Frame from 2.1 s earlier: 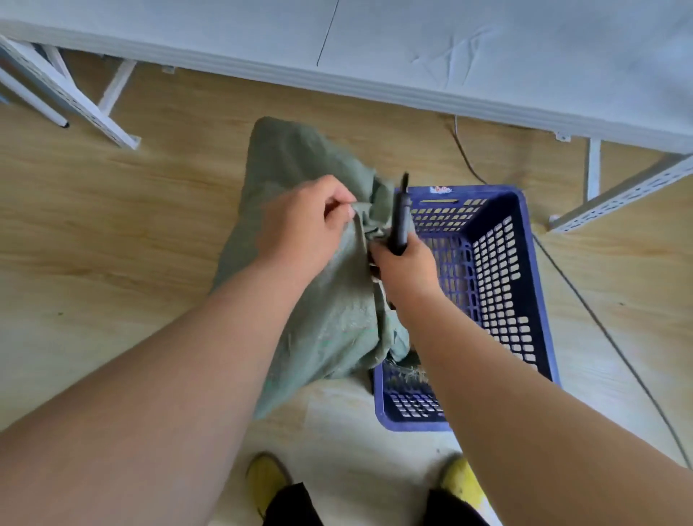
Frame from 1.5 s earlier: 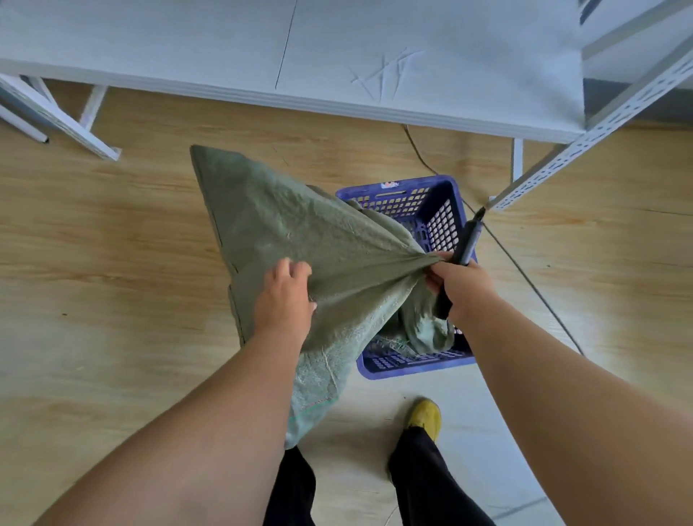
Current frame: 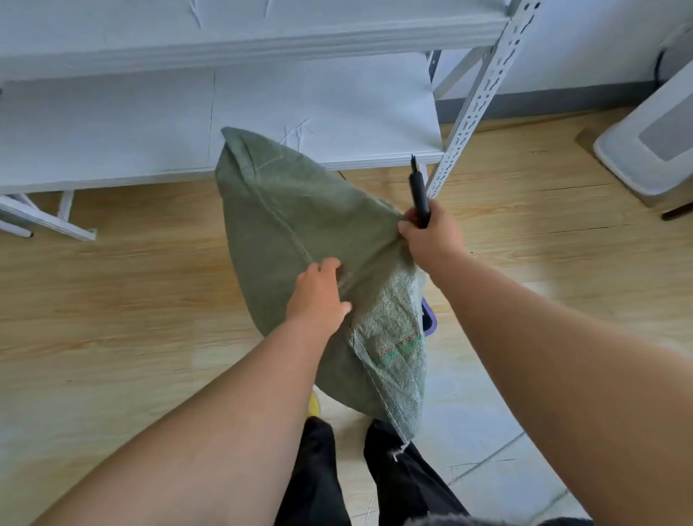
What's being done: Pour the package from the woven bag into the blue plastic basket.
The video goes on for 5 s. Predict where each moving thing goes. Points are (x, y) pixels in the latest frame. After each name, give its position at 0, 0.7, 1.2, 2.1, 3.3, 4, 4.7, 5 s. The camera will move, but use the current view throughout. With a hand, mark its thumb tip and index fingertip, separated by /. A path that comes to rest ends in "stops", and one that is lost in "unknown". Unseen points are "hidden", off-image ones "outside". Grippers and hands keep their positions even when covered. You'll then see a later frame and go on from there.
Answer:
green woven bag: (330, 255) (365, 273) (381, 278) (387, 244) (365, 279) (382, 287) (364, 244) (366, 253)
black utility knife: (419, 201) (405, 199) (455, 194) (495, 176) (440, 174) (471, 216) (520, 85) (449, 99)
left hand: (348, 301)/(335, 264) (391, 201)/(384, 197) (372, 228)/(414, 196) (365, 119)/(368, 118) (377, 253)/(392, 215) (434, 198)/(425, 191) (380, 205)/(383, 114) (373, 184)/(377, 174)
right hand: (401, 222)/(404, 217) (403, 230)/(404, 204) (450, 219)/(443, 208) (479, 208)/(495, 189) (408, 217)/(418, 177) (410, 234)/(464, 206) (462, 134)/(482, 105) (384, 128)/(418, 105)

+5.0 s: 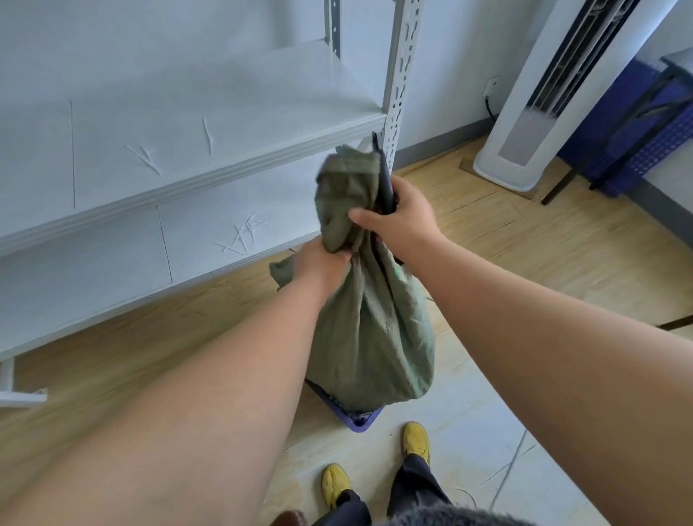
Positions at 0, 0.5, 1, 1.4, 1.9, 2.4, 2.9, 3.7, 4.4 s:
green woven bag: (363, 298) (354, 292) (341, 281) (326, 272) (330, 280) (333, 245) (320, 250) (327, 278) (339, 294)
black utility knife: (384, 187) (394, 197) (368, 182) (352, 206) (360, 246) (366, 188) (348, 228) (366, 259) (366, 262)
left hand: (349, 249)/(347, 242) (359, 235)/(349, 222) (335, 273)/(311, 232) (318, 248)/(315, 255) (341, 234)/(330, 247) (347, 265)/(307, 231) (352, 276)/(328, 266) (335, 256)/(320, 261) (335, 256)/(335, 259)
right hand: (351, 213)/(366, 194) (377, 230)/(383, 212) (350, 219)/(358, 206) (315, 228)/(335, 204) (331, 268)/(350, 252) (356, 218)/(359, 214) (318, 232)/(332, 235) (352, 274)/(356, 270) (348, 271)/(356, 271)

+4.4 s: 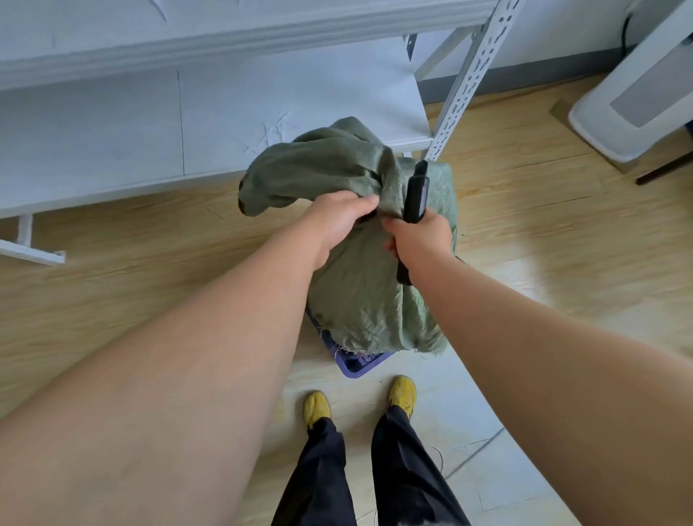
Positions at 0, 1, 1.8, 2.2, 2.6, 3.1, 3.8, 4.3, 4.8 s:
green woven bag: (368, 244) (376, 214) (398, 218) (399, 212) (390, 184) (370, 155) (319, 154) (329, 168) (339, 123)
black utility knife: (414, 212) (438, 111) (433, 210) (457, 169) (465, 130) (452, 64) (374, 31) (417, 154) (420, 126)
left hand: (375, 194)/(374, 198) (357, 248)/(334, 208) (393, 164)/(395, 185) (393, 183)/(366, 178) (348, 213)/(327, 192) (389, 203)/(334, 151) (376, 203)/(315, 141) (323, 144)/(303, 164) (394, 237)/(332, 164)
right hand: (387, 218)/(397, 220) (389, 140)/(402, 133) (384, 223)/(409, 197) (426, 184)/(432, 178) (428, 149)/(434, 142) (410, 95)/(410, 93) (327, 74)/(340, 84) (348, 164)/(388, 158) (363, 144)/(387, 144)

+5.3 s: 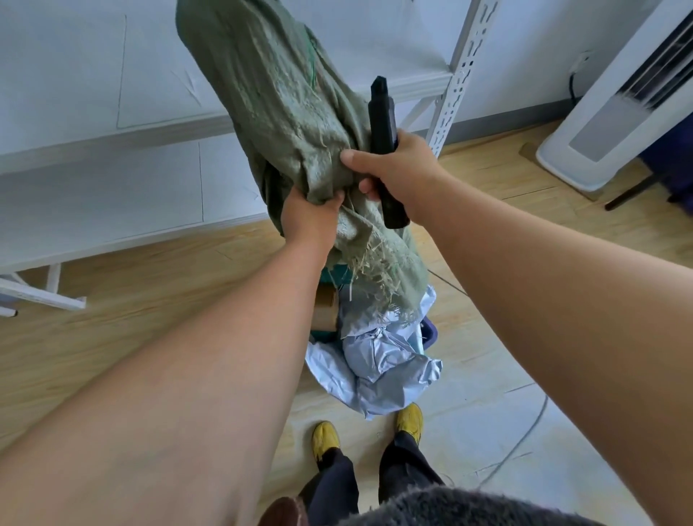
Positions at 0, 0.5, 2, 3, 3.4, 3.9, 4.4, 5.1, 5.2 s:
green woven bag: (319, 157) (325, 133) (364, 138) (573, 236) (589, 220) (545, 216) (526, 212) (499, 217) (499, 217)
black utility knife: (386, 150) (404, 106) (544, 149) outside (690, 139) (603, 160) (560, 161) (490, 237) (474, 242)
left hand: (338, 186)/(316, 174) (355, 152)/(334, 138) (409, 184)/(381, 161) (521, 206)/(499, 189) (557, 191)/(538, 182) (544, 191)/(526, 187) (527, 200)/(497, 199) (467, 244)/(451, 238) (453, 252)/(438, 246)
right hand: (341, 156)/(365, 153) (357, 103)/(380, 109) (465, 153)/(504, 149) (659, 177)/(683, 161) (667, 159)/(674, 150) (600, 176)/(599, 171) (567, 170)/(560, 164) (491, 243)/(489, 239) (477, 248)/(473, 244)

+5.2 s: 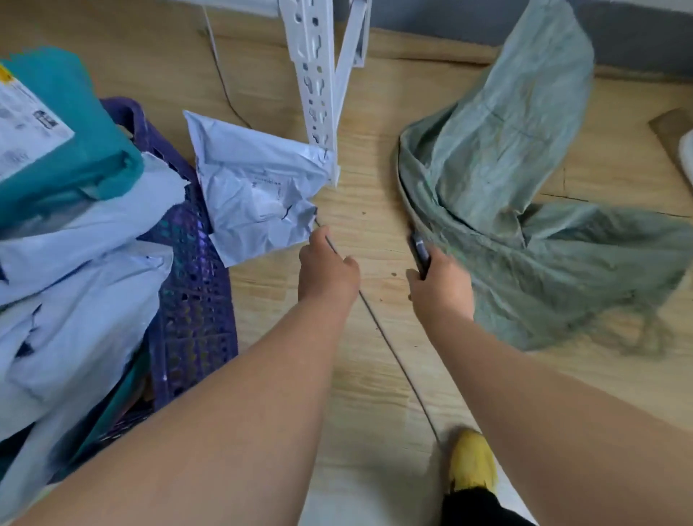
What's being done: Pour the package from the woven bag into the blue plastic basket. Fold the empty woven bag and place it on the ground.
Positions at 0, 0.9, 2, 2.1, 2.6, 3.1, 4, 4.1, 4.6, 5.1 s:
black utility knife: (420, 255) (279, 163) outside outside outside outside outside outside (72, 230) (74, 281)
blue plastic basket: (162, 314) (162, 314) (162, 314) (162, 314) (162, 314) (162, 314) (162, 314) (162, 314) (162, 314) (131, 369)
small gray mailer package: (258, 190) (247, 189) outside outside outside outside outside outside outside outside
left hand: (349, 255)/(327, 225) (263, 245)/(243, 220) (275, 77)/outside (182, 32)/outside outside outside outside outside (133, 382)/(118, 397) (148, 451)/(133, 440)
right hand: (417, 271)/(416, 257) (282, 177)/(279, 131) (158, 18)/(220, 59) outside outside outside outside (11, 223)/(16, 203) (40, 255)/(52, 240) (22, 303)/(21, 297)

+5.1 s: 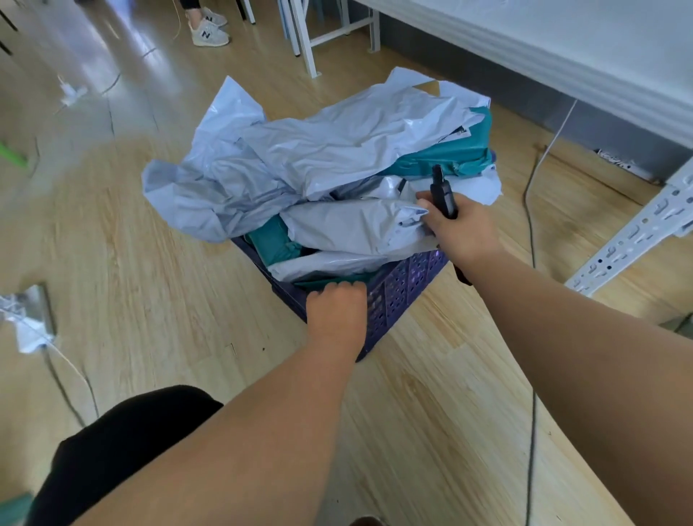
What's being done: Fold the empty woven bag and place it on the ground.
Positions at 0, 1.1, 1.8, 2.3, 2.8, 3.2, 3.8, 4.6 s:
green woven bag: (680, 324) (680, 324) (680, 324) (680, 324) (680, 324) (680, 324) outside outside
black utility knife: (445, 206) (404, 209) (386, 194) (521, 266) outside outside outside outside
blue plastic basket: (363, 287) (321, 223) (323, 220) (430, 225) stops
left hand: (344, 337)/(350, 320) (342, 226)/(364, 195) (324, 216)/(336, 175) (439, 254)/(457, 219) outside outside outside outside
right hand: (419, 197)/(415, 195) (387, 193)/(387, 197) (370, 175)/(380, 168) (503, 250)/(510, 243) outside outside outside outside

